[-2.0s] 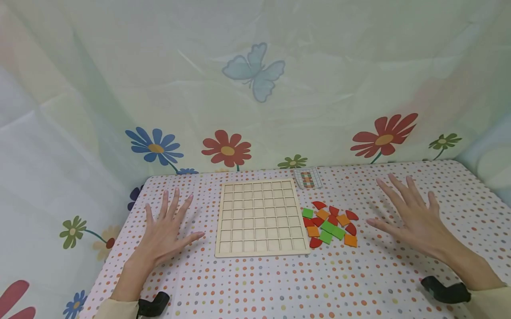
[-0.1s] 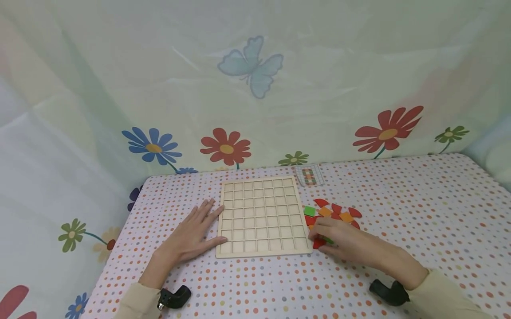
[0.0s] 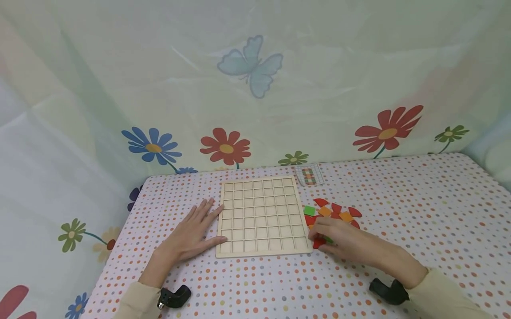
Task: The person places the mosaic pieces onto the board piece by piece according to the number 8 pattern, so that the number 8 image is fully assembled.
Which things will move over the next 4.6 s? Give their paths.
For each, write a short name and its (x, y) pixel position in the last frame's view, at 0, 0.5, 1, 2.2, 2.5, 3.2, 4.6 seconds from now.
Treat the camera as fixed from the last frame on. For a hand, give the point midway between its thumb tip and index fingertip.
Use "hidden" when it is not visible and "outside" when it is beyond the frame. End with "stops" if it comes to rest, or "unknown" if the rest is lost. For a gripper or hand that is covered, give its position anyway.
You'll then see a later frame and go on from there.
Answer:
red quarter-circle tile: (318, 244) (318, 244) (317, 243) (285, 209) (264, 196) (248, 192) (248, 194)
right hand: (324, 249) (325, 249) (327, 249) (293, 209) (275, 197) (259, 190) (257, 193)

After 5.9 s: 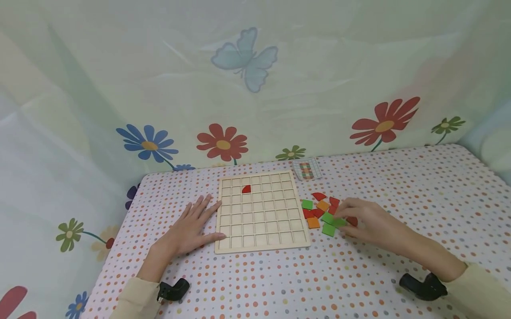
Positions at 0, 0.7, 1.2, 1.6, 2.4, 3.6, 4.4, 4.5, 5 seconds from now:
orange square tile: hidden (351, 231) (353, 231) (353, 230) (299, 196) (256, 188) stops
right hand: (346, 228) (359, 234) (360, 234) (360, 234) (307, 197) (264, 185) (264, 187) (264, 187) (270, 184)

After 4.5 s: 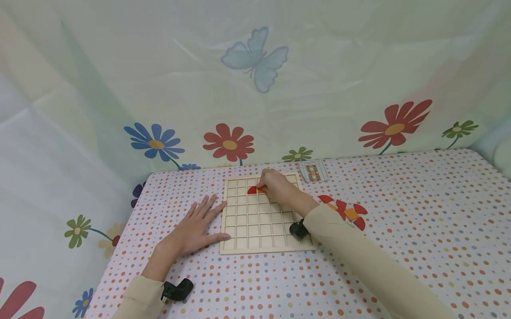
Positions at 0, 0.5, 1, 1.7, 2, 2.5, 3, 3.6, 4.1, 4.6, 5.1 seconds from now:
red quarter-circle tile: hidden hidden hidden (360, 223) (360, 223) (359, 221) (360, 221) (360, 224) (343, 209) (295, 189) (278, 184)
right hand: (270, 188) (276, 186) (303, 219) (371, 208) (370, 218) (368, 221) (371, 221) (370, 226) (353, 207) (304, 189) (286, 183)

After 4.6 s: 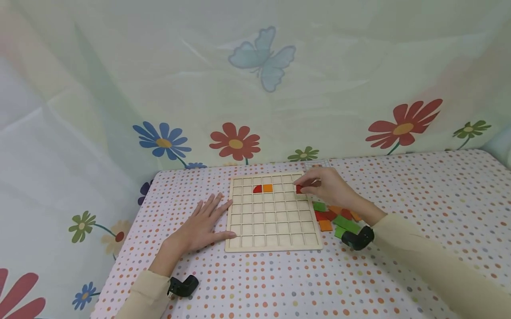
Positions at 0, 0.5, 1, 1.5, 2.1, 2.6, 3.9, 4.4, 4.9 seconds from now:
red quarter-circle tile: (301, 189) (283, 184) (277, 187) stops
right hand: (310, 189) (292, 183) (286, 185) (286, 186) (288, 188) (310, 196) (348, 221) stops

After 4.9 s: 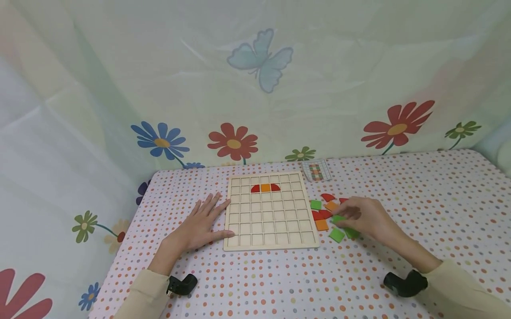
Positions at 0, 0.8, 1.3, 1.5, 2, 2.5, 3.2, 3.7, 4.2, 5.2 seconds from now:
green square tile: (338, 219) (272, 195) (257, 193) (256, 195) stops
right hand: (346, 221) (282, 194) (265, 193) (265, 195) (264, 196) (264, 195) (267, 193) (307, 222) (344, 234) (342, 238)

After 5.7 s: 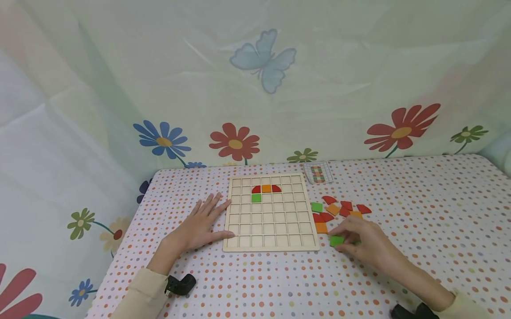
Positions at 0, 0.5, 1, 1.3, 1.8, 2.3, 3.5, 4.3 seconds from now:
green square tile: (336, 240) (331, 239) (305, 204) (287, 195) (277, 196) stops
right hand: (343, 244) (337, 240) (313, 206) (297, 196) (286, 194) (287, 195) (290, 195) (329, 228)

